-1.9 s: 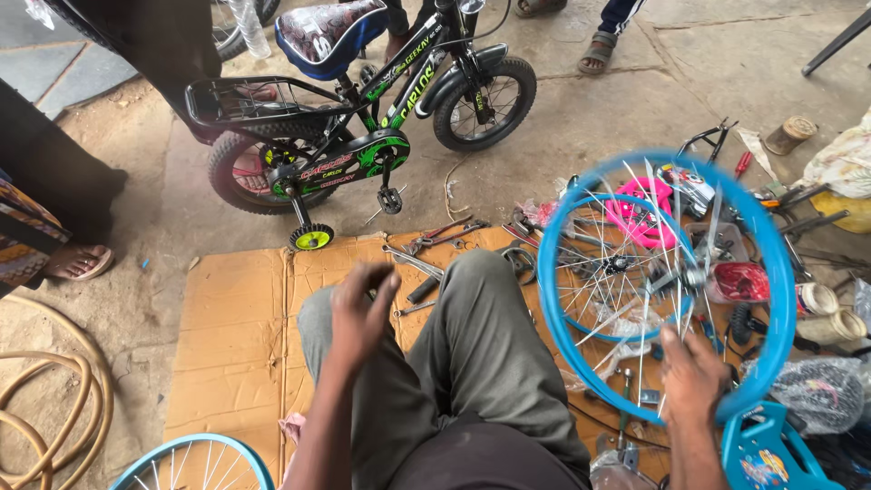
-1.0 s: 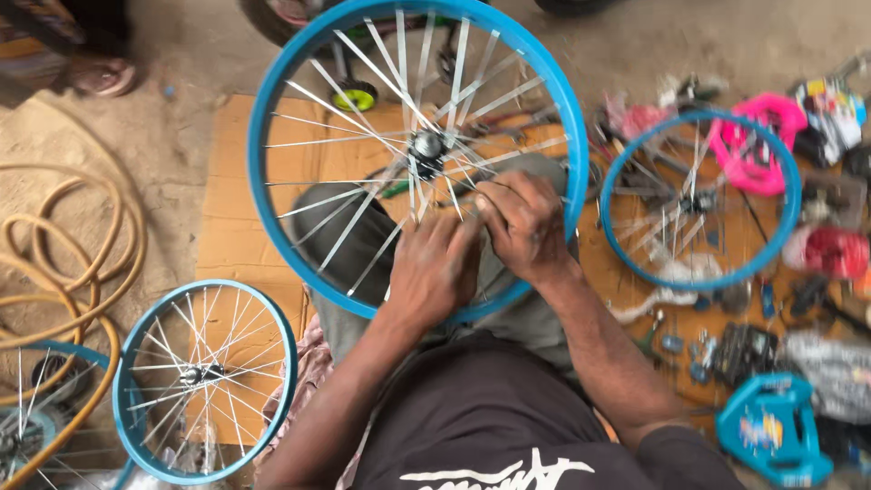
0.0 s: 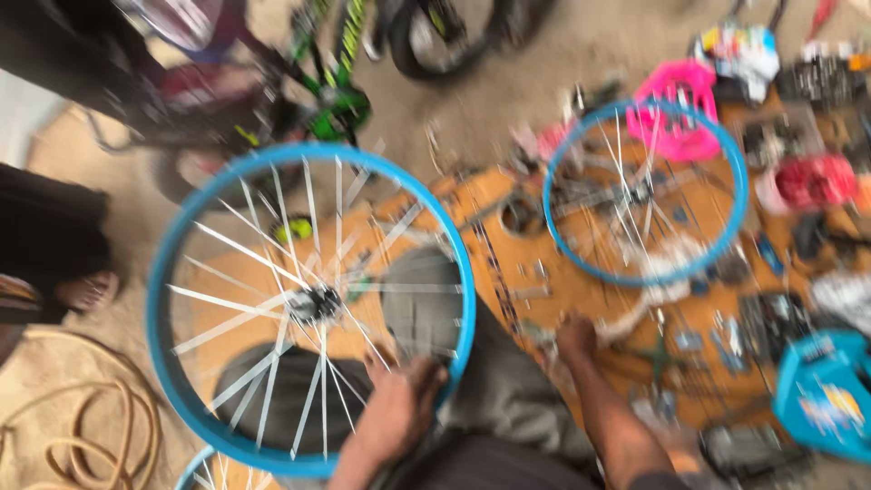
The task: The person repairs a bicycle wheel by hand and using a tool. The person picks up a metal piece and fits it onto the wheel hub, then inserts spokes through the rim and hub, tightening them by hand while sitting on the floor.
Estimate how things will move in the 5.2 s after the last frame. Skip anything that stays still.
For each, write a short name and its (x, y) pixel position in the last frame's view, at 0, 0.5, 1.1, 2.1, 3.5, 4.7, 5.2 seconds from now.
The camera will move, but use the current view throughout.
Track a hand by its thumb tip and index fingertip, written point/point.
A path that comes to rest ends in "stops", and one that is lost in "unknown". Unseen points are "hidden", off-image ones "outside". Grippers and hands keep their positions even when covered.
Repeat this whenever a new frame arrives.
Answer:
blue spoked bicycle wheel: (313, 308) (322, 314) (302, 329) (293, 322) (305, 319) (302, 329) (301, 332)
left hand: (440, 375)/(435, 379) (443, 373)/(441, 375) (431, 397)/(435, 384) (430, 404)/(426, 396) (425, 411)/(418, 414) (415, 417)/(409, 422) (412, 421)/(406, 426)
right hand: (559, 315)/(564, 311) (549, 315)/(556, 313) (532, 381)/(529, 380) (451, 416)/(462, 412) (439, 433)/(435, 391) (438, 425)/(429, 399) (443, 425)/(423, 392)

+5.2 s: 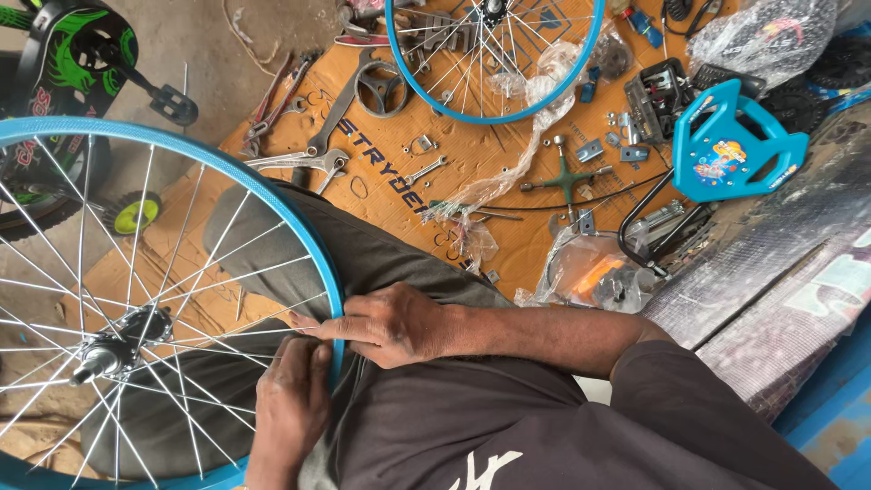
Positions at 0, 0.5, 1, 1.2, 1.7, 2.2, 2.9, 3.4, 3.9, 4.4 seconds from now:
blue spoked bicycle wheel: (120, 327) (125, 332) (224, 366) (222, 388) (292, 212) (309, 187) (294, 208) stops
left hand: (320, 348)/(317, 354) (330, 361)/(333, 357) (353, 481)/(339, 430) (306, 472)/(300, 444) (291, 265)/(280, 257) (342, 275)/(343, 278) (419, 183)/(406, 174) (289, 33)/(279, 32) (450, 46)/(437, 11) outside
right hand: (350, 339)/(303, 326) (357, 342)/(324, 321) (492, 153)/(495, 126) (542, 118)/(542, 98) (540, 194)/(542, 187) (536, 202)/(538, 198) (540, 208)/(543, 208) (539, 199)/(542, 202) (575, 133)/(581, 139) (595, 26)/(612, 21)

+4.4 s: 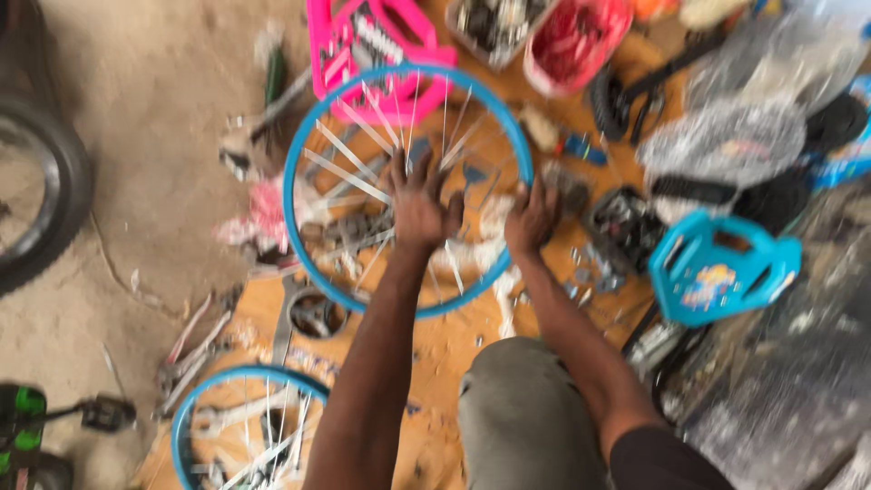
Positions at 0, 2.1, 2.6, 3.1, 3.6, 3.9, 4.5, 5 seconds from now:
round metal spoke key: hidden hidden (449, 233) (415, 366) (372, 426) (353, 440) (341, 442) (359, 438)
left hand: (458, 195)/(441, 161) (447, 184)/(438, 184) (414, 342)/(392, 327) outside outside outside outside outside

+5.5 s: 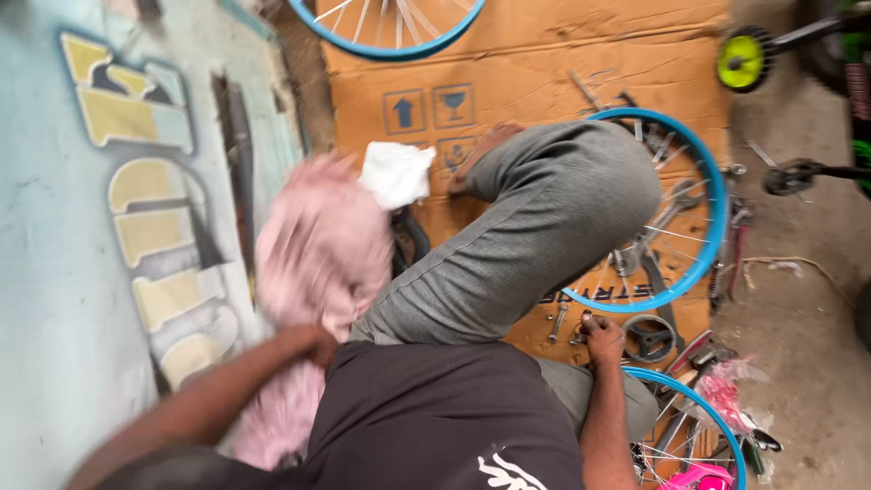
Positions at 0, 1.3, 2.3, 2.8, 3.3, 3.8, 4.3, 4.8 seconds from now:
blue spoked bicycle wheel: (646, 218) (646, 218) (667, 334) (737, 393) outside outside outside outside
round metal spoke key: (588, 318) (592, 320) (630, 346) (621, 411) (610, 486) outside outside outside
pink cloth: (316, 272) (327, 220) (499, 373) stops
left hand: (346, 250)/(337, 244) (383, 250)/(359, 247) (429, 221)/(421, 221) (514, 150)/(517, 140) (614, 377)/(631, 350) (592, 395)/(606, 366) (614, 390)/(620, 368) (617, 395)/(630, 379)
right hand: (585, 310)/(588, 317) (590, 319)/(589, 324) (624, 338)/(622, 341) (711, 420)/(693, 413) outside outside outside outside

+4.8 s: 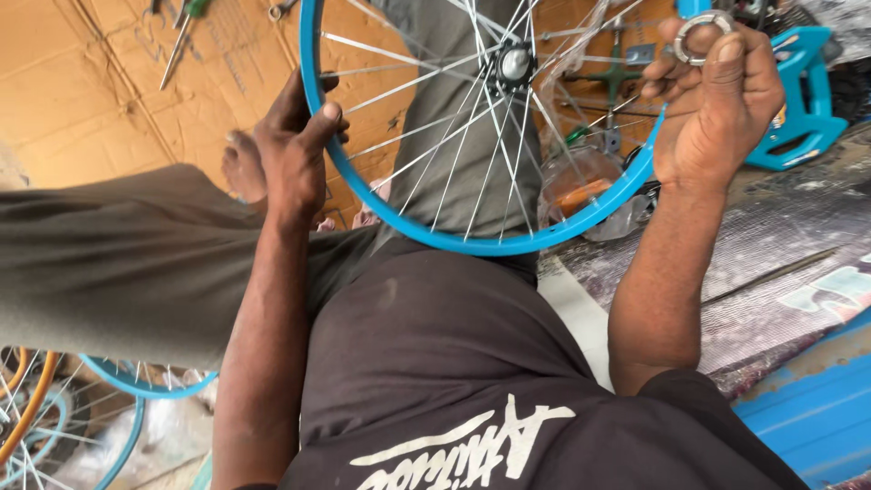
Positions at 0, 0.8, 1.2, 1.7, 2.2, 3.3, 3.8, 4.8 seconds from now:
blue spoked bicycle wheel: (497, 75) (517, 70) (515, 70) (512, 72) (504, 78) (524, 72) (516, 70) (543, 72)
round metal spoke key: (704, 38) (435, 146) (436, 151) (633, 5) (615, 95) (479, 62) (412, 144) (405, 178)
left hand: (333, 108)/(321, 70) (326, 96)/(317, 59) (334, 102)/(323, 63) (336, 104)/(323, 66) (343, 102)/(316, 53) (333, 94)/(325, 64) (337, 104)/(320, 61) (368, 94)/(348, 62)
right hand: (733, 41)/(706, 46) (458, 137)/(434, 144) (463, 147)/(444, 151) (627, 29)/(641, 15) (616, 94)/(632, 101) (460, 88)/(479, 75) (413, 160)/(423, 152) (415, 170)/(408, 162)

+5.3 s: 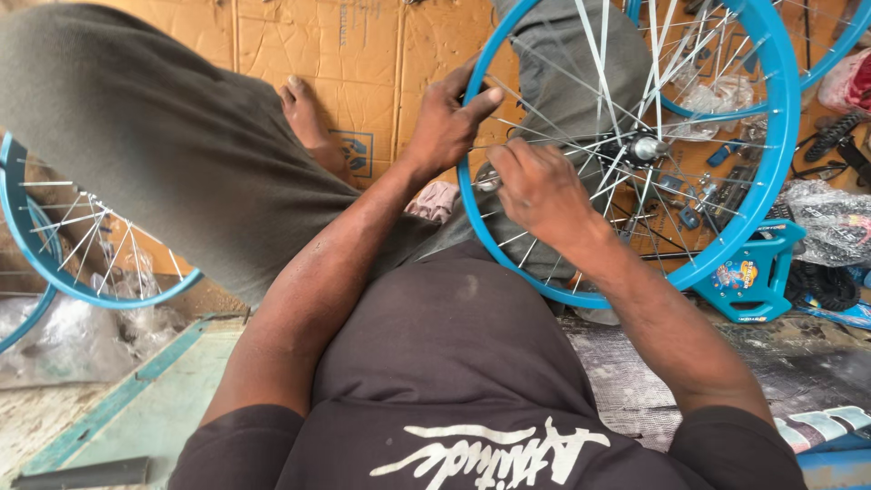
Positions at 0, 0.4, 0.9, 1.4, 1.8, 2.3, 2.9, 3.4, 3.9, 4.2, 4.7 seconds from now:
blue spoked bicycle wheel: (629, 147) (651, 137) (649, 131) (644, 141) (651, 138) (646, 143) (666, 150) stops
round metal spoke key: (487, 177) (478, 183) (482, 175) (505, 180) (497, 181) (517, 169) (496, 184) (494, 185) (486, 183) (487, 182) (491, 188)
left hand: (497, 93)/(490, 65) (501, 95)/(492, 53) (506, 90)/(495, 46) (519, 102)/(506, 59) (518, 102)/(504, 55) (509, 99)/(500, 60) (513, 89)/(490, 36) stops
right hand: (500, 185)/(495, 171) (489, 198)/(488, 173) (492, 196)/(489, 168) (513, 200)/(507, 171) (512, 179)/(510, 169) (532, 182)/(530, 172) (502, 183)/(507, 183) (496, 206)/(499, 167) (487, 171)/(507, 170) (491, 190)/(494, 168) (495, 195)/(508, 186)

